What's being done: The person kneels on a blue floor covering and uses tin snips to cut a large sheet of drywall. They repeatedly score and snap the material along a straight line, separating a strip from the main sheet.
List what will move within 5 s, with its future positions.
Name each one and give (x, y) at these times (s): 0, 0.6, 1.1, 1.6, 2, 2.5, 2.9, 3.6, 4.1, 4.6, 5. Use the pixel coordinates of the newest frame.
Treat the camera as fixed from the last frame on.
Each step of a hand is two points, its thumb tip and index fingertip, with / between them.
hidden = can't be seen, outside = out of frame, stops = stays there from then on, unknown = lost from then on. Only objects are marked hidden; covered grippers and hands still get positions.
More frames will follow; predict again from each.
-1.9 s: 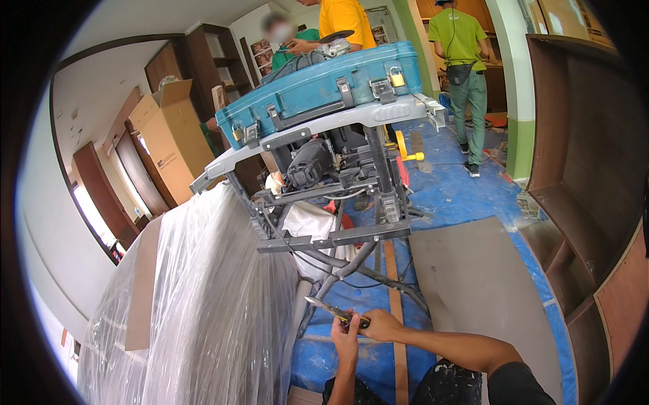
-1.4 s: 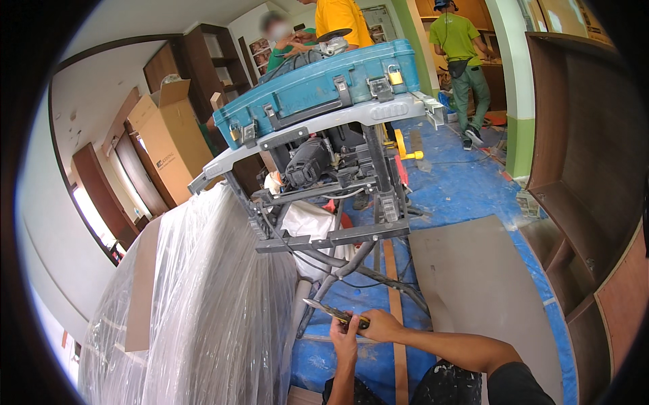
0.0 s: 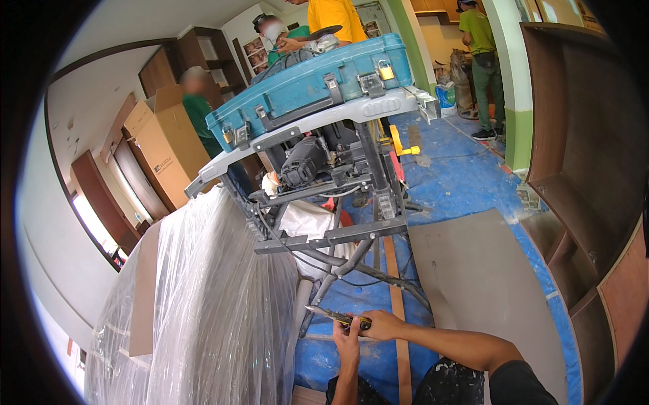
yellow and black tin snips: (342, 318) (343, 318) (343, 319) (348, 311) (428, 321) (483, 334) (477, 318) (458, 312) (454, 306) stops
large gray sheet: (482, 289) (482, 289) (482, 289) (482, 289) (482, 289) (502, 306) (500, 285) (501, 266) (494, 264) stops
left hand: (356, 318)/(350, 315) (356, 318)/(351, 314) (356, 318)/(352, 314) (361, 313)/(355, 307) (393, 324)/(400, 324) (429, 308)/(437, 316) (434, 302)/(438, 302) (427, 313)/(433, 312) (428, 311)/(434, 311) (431, 299)/(436, 303) (427, 273)/(430, 280)
right hand: (356, 334)/(364, 325) (356, 334)/(365, 324) (358, 334)/(366, 323) (363, 328)/(369, 317) (432, 334)/(433, 318) (477, 349)/(479, 350) (473, 321)/(473, 333) (460, 308)/(452, 325) (454, 303)/(456, 318) (449, 310)/(448, 316) (454, 312)/(454, 318)

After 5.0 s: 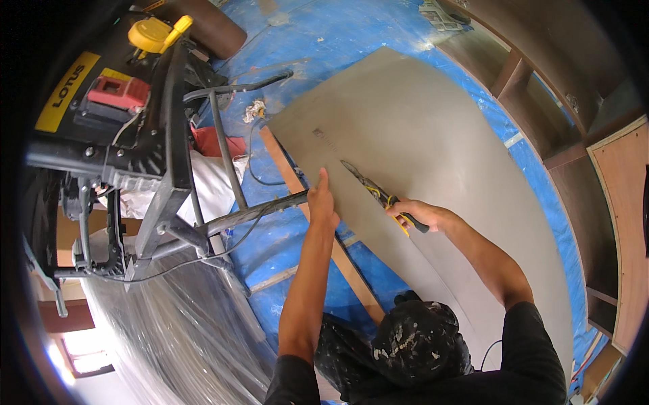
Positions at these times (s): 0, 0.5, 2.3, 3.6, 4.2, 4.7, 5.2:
yellow and black tin snips: (384, 198) (380, 219) (368, 213) stops
large gray sheet: (431, 182) (401, 109) (371, 161) stops
left hand: (321, 167)/(333, 170) (327, 186)/(330, 184) (328, 190)/(330, 186) (329, 193)/(329, 188) stops
right hand: (386, 212)/(390, 215) (381, 228)/(379, 238) (374, 232)/(372, 232) stops

